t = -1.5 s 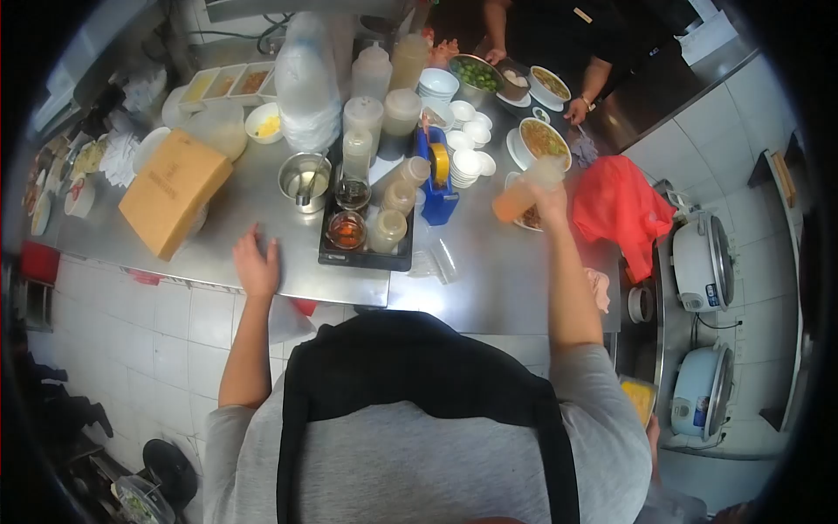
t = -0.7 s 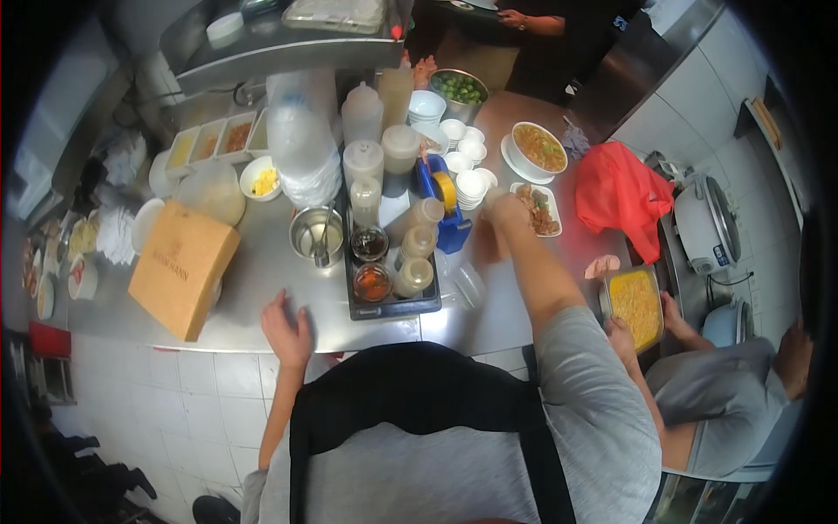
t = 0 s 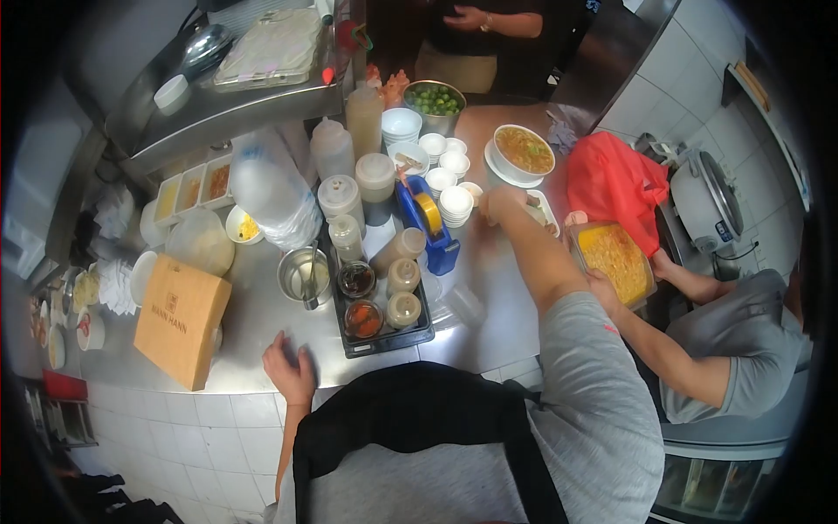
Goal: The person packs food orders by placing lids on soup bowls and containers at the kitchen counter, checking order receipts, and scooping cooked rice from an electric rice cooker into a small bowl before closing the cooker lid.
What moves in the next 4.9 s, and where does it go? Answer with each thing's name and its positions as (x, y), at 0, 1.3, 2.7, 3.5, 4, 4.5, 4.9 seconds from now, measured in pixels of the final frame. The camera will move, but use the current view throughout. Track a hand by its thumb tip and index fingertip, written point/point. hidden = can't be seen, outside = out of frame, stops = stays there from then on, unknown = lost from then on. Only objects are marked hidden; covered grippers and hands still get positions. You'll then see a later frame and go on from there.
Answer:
squeeze bottle of orange sauce: (490, 225) (491, 224) (385, 214) stops
left hand: (302, 351)/(282, 333) (302, 351)/(286, 336) (204, 190)/(206, 183) (249, 175)/(250, 177) (220, 175)/(221, 172) (422, 280)/(435, 277) (484, 181)/(486, 181)
right hand: (494, 216)/(495, 207) (492, 216)/(494, 213) (385, 226)/(381, 195) (425, 246)/(430, 223) (525, 291)/(528, 284) (545, 271)/(541, 266) (540, 244)/(535, 242)

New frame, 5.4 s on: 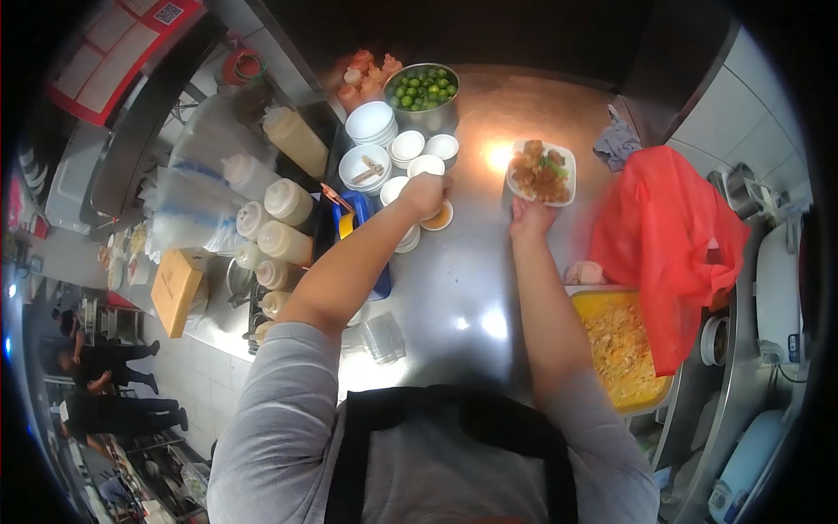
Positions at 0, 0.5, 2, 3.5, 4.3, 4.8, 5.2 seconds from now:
small white sauce cup: (437, 215) (437, 215) (467, 152) (467, 152) (467, 152) (467, 152) hidden
square white dish of meat: (541, 173) (547, 137) stops
red-handled scissors: (129, 270) (129, 270) (129, 270) (132, 271) (176, 355) (286, 143) (308, 153)
left hand: (436, 199)/(442, 197) (432, 197)/(447, 175) (312, 457)/(306, 453) (131, 267)/(132, 262) (141, 362)/(130, 340) (193, 388)/(192, 374) (215, 401)/(214, 393)
right hand: (537, 192)/(547, 197) (434, 226)/(443, 189) (427, 106)/(443, 60) (130, 330)/(123, 314) (163, 340)/(160, 317) (270, 163)/(276, 148) (290, 164)/(298, 147)

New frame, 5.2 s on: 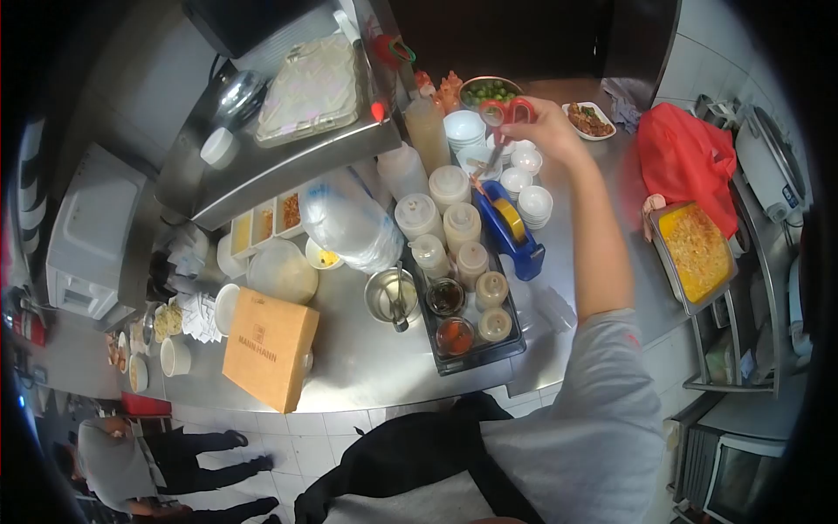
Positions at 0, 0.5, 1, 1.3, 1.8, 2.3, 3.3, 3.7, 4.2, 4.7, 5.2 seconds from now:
left hand: (341, 481)/(334, 473) (356, 494)/(348, 486) outside outside outside outside outside outside unknown
right hand: (498, 132)/(498, 119) (485, 156)/(474, 133) (219, 472)/(191, 460) outside/(324, 523) outside outside outside unknown

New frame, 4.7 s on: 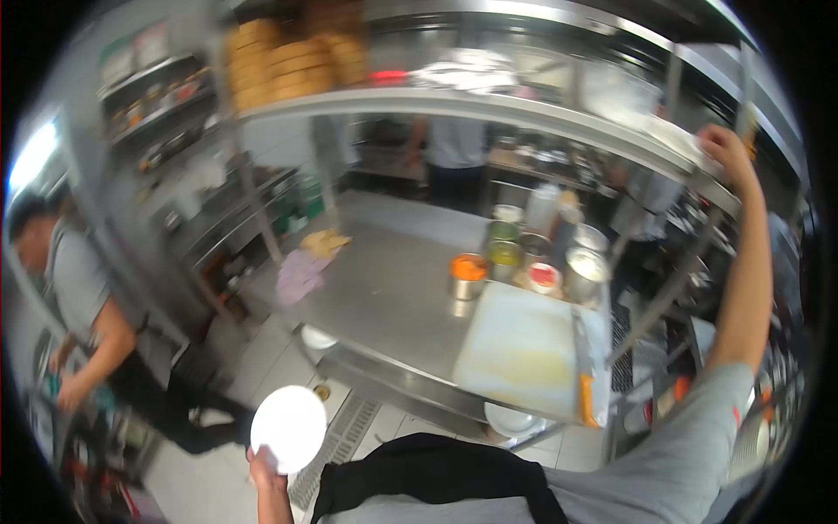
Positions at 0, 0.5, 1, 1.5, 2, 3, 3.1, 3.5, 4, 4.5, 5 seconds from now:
round white plate: (288, 428) (315, 441) outside hidden hidden hidden hidden hidden hidden hidden hidden
white paper liner: (676, 139) (402, 259) outside hidden hidden hidden hidden hidden hidden hidden hidden
left hand: (263, 446)/(256, 437) (287, 459)/(280, 449) outside unknown
right hand: (703, 142)/(704, 144) (438, 323)/(426, 293) outside unknown

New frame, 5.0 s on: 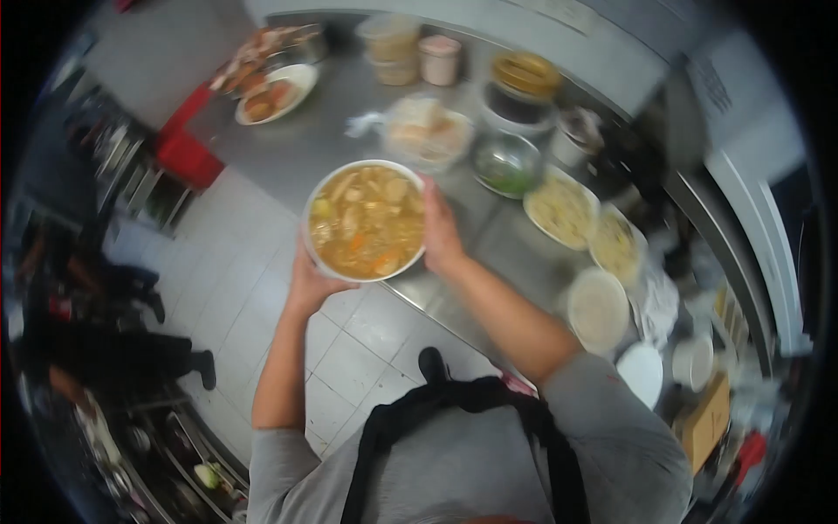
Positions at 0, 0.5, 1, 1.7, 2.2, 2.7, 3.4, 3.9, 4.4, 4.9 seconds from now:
white bowl of vegetable soup: (367, 220) (604, 397) (656, 401) (652, 395) stops
pink wiping cloth: (734, 454) (734, 454) (734, 454) (734, 454) (734, 454) (734, 454) (736, 433) (702, 497) (714, 505) (661, 516)
left hand: (365, 285)/(323, 217) (583, 463)/(570, 387) (638, 442)/(655, 391) (568, 421)/(574, 395) (586, 449)/(589, 434) (557, 478)/(552, 469) outside/(587, 519) (598, 515)/(593, 508) (609, 513)/(604, 506) outside
right hand: (430, 183)/(412, 177) (672, 376)/(646, 351) (689, 402)/(680, 382) (658, 480)/(659, 476) (677, 506)/(676, 505) (703, 478)/(712, 477) (740, 422)/(741, 420) (695, 503)/(693, 501) (713, 497)/(713, 495) (671, 498)/(673, 492)

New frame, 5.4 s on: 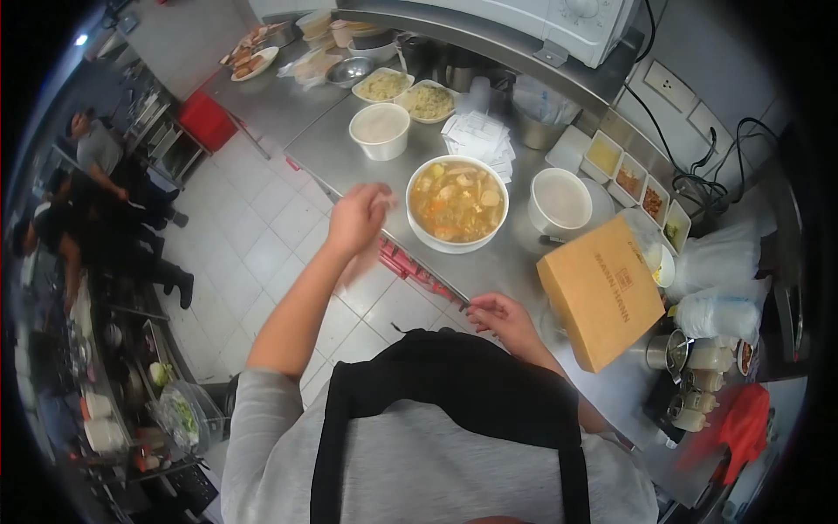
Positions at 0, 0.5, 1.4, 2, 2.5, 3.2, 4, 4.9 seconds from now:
pink wiping cloth: (364, 249) (497, 150) (444, 146) (409, 250) (498, 256) (492, 267) stops
left hand: (384, 206)/(389, 196) (494, 163)/(503, 166) (456, 157)/(457, 153) (407, 253)/(406, 251) (405, 202)/(404, 193) (413, 211)/(418, 208) (364, 271)/(367, 276) (348, 273)/(351, 276)
right hand: (476, 314)/(472, 304) (469, 254)/(467, 248) (472, 249)/(484, 244) (445, 266)/(452, 263) (516, 234)/(519, 230) (494, 288)/(513, 282) (646, 203)/(645, 191) (660, 181)/(660, 178)

